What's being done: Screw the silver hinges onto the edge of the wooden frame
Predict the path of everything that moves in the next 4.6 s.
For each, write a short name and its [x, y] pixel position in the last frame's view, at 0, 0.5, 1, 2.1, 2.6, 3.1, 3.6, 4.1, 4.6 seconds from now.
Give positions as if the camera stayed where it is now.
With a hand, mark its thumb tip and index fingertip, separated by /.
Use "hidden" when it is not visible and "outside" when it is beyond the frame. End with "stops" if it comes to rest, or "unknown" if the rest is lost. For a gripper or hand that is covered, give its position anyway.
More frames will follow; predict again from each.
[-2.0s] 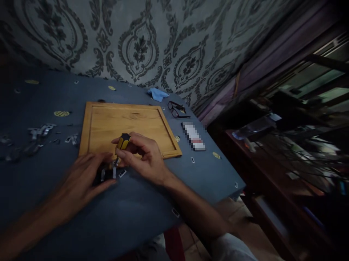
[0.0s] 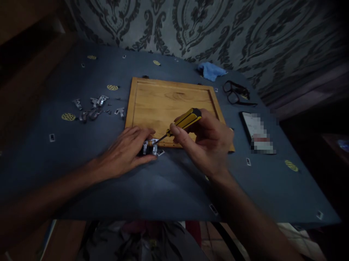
yellow and black screwdriver: [177, 128] [176, 127] [176, 127] [174, 130] [172, 130] [180, 128] [175, 131] [171, 132] [171, 133]
left hand: [157, 156]/[156, 137] [148, 145]/[148, 120] [155, 158]/[156, 133] [156, 156]/[156, 136] [155, 157]/[155, 136] stops
right hand: [167, 126]/[180, 135] [162, 128]/[178, 135] [164, 128]/[179, 134] [159, 132]/[169, 129] [161, 132]/[169, 129] [180, 119]/[184, 124] [168, 125]/[173, 129] [168, 136]/[165, 127] [164, 135]/[170, 126]

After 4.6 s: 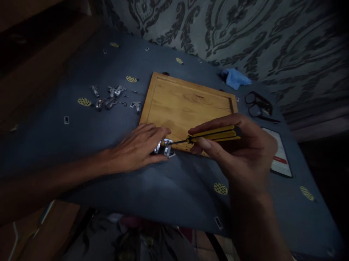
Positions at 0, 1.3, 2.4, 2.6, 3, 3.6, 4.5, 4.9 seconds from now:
right hand: [192, 138]/[201, 130] [194, 130]/[201, 130] [192, 133]/[205, 136] [195, 138]/[206, 139] [206, 134]/[213, 135] [195, 135]/[200, 133] [210, 128]/[214, 125] [209, 129]/[206, 126]

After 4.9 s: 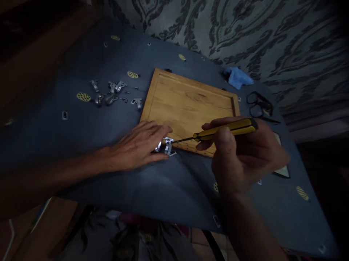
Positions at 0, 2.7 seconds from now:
yellow and black screwdriver: [209, 135] [203, 138]
right hand: [215, 128]/[212, 124] [199, 135]/[200, 133]

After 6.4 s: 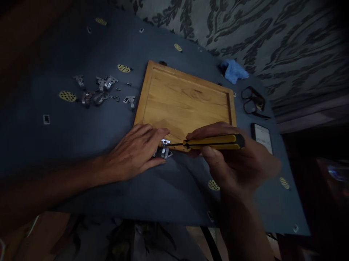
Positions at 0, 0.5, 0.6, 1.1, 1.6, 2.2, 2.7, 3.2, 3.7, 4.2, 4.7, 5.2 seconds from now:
yellow and black screwdriver: [200, 144] [212, 140] [214, 139] [207, 138] [204, 140] [205, 139] [203, 138] [205, 138] [204, 139] [203, 137] [227, 138] [206, 139]

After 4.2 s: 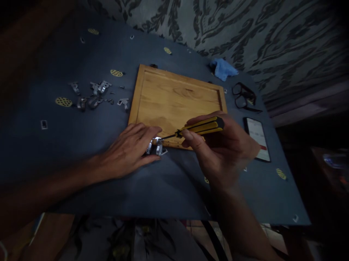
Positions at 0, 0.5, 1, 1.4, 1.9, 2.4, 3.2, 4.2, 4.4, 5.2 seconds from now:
yellow and black screwdriver: [189, 130] [208, 129] [191, 131] [200, 117] [185, 117] [180, 126] [190, 131] [183, 141] [178, 141] [180, 149]
left hand: [158, 155]/[163, 134] [158, 154]/[162, 134] [158, 155]/[163, 135] [159, 155]/[163, 135] [145, 136]/[148, 121] [150, 161]/[156, 136] [153, 160]/[157, 129] [158, 161]/[161, 138] [157, 160]/[163, 139] [157, 157]/[165, 139]
right hand: [179, 131]/[183, 125] [203, 130]/[212, 121] [185, 132]/[188, 126] [208, 108]/[208, 111] [192, 109]/[196, 111] [182, 118]/[183, 116] [186, 132]/[189, 129] [172, 142]/[176, 138] [165, 144]/[171, 139] [167, 149]/[174, 147]

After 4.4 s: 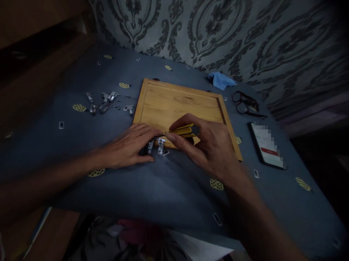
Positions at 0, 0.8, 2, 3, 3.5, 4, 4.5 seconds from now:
yellow and black screwdriver: [175, 133] [177, 140] [203, 129] [181, 120] [175, 123] stops
silver hinge: [113, 96] [113, 96] [113, 96] [113, 96] [113, 96] [112, 95] [106, 89]
left hand: [158, 159]/[164, 138] [158, 156]/[166, 139] [154, 158]/[161, 124] [138, 114]/[138, 109] [105, 79]/[108, 78] [116, 94]/[114, 86] [108, 83]/[106, 81]
right hand: [162, 134]/[170, 133] [165, 139]/[172, 140] [201, 121]/[198, 128] [183, 115]/[181, 117] [177, 125]/[178, 124] [177, 127]/[175, 126] [177, 126]/[175, 126]

